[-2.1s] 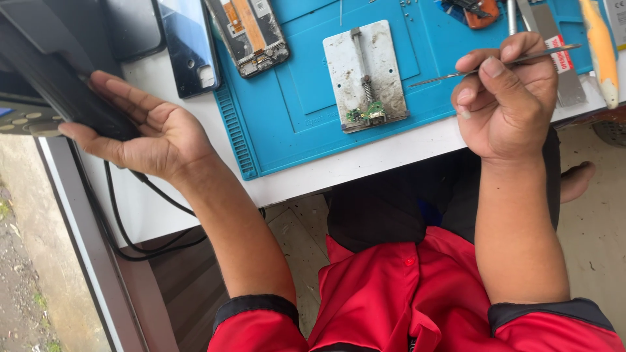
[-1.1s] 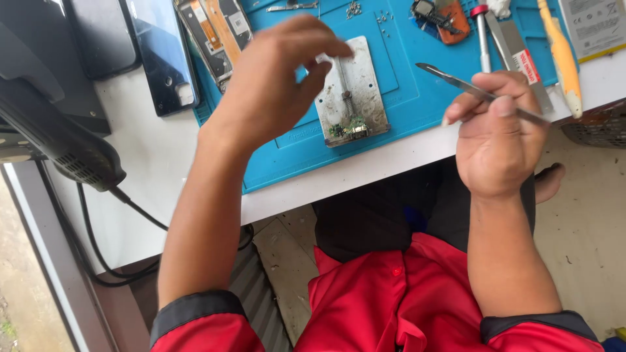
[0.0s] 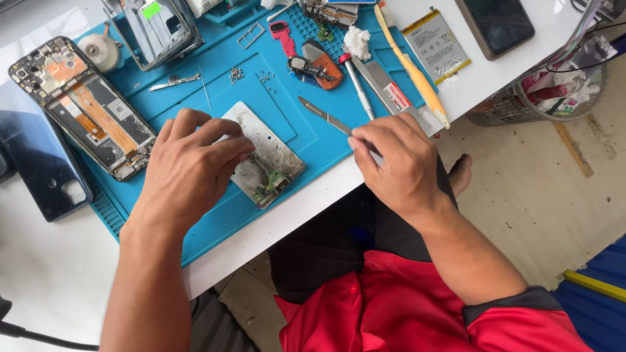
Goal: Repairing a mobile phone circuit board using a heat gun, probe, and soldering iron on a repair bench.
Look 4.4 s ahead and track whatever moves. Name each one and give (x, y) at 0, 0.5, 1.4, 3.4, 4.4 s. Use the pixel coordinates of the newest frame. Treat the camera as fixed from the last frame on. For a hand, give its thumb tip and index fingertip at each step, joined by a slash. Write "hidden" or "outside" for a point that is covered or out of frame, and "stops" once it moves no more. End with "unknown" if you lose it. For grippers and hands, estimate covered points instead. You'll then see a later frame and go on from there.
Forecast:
left hand: (243, 157)/(253, 144) (248, 157)/(253, 147) (146, 64)/(174, 57) unknown
right hand: (354, 135)/(358, 133) (497, 141)/(500, 140) (419, 159)/(422, 157) (427, 155)/(428, 155) (432, 156)/(429, 154)

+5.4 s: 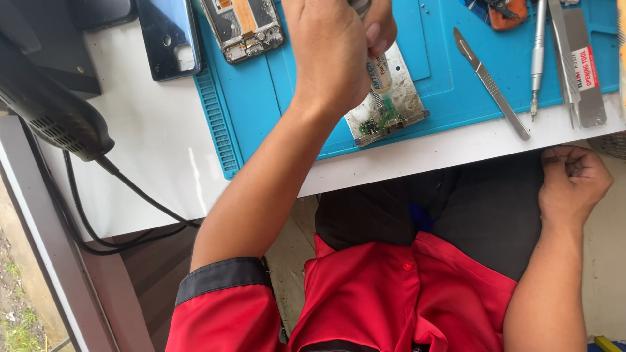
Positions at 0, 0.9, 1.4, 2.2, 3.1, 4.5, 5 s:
flux syringe with green tip: (375, 61) (378, 69) (378, 70) (380, 75) (378, 77) (387, 77) (386, 77)
left hand: outside/(356, 22) outside/(368, 31) outside/(368, 35) outside/(369, 49) outside/(366, 46) outside/(380, 43) outside/(382, 41)

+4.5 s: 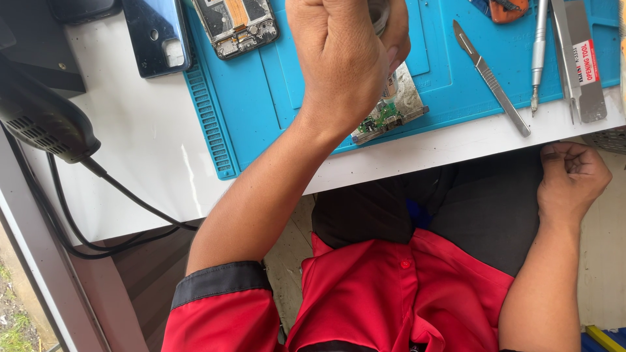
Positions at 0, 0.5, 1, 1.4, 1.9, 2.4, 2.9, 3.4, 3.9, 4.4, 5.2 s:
flux syringe with green tip: (386, 70) (385, 70) (385, 66) (388, 66) (390, 67) (390, 68) (384, 60) (390, 57) (391, 48) (388, 46) hidden
left hand: outside/(379, 33) outside/(381, 31) outside/(390, 23) outside/(383, 45) outside/(390, 45) outside/(386, 50) outside/(379, 46) outside/(388, 35) outside/(382, 20) outside/(388, 22) outside

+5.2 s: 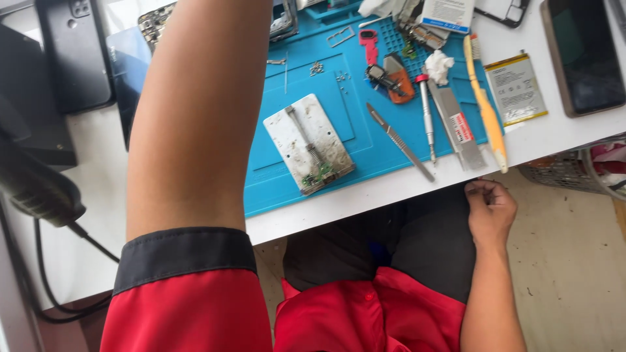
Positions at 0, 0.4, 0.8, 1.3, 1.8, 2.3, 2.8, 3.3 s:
left hand: outside/(288, 11) (265, 29)/(278, 40) outside outside/(275, 20) (256, 93)/(260, 117) (261, 93)/(246, 121) (268, 95)/(272, 111) (261, 89)/(268, 72)
right hand: (474, 188)/(473, 185) (475, 189)/(473, 185) (476, 192)/(474, 188) (484, 191)/(485, 184) (512, 199)/(519, 191) (464, 189)/(465, 183) (464, 199)/(480, 181) (438, 228)/(473, 198)

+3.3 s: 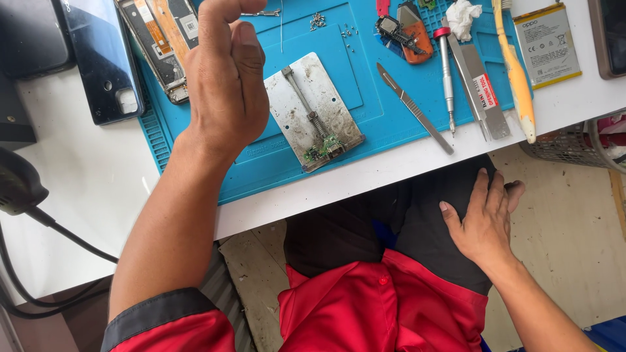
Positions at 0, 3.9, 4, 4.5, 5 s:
soldering iron with green grip: hidden hidden (555, 165) (429, 173) (397, 195)
left hand: (248, 31)/(256, 10) (256, 36)/(263, 26) (246, 22)/(249, 35) (265, 37)/(247, 68) (271, 37)/(247, 72)
right hand: (444, 204)/(482, 171) (609, 275)/(585, 209) (533, 218)/(553, 194) (411, 184)/(427, 180) (378, 180)/(400, 184)

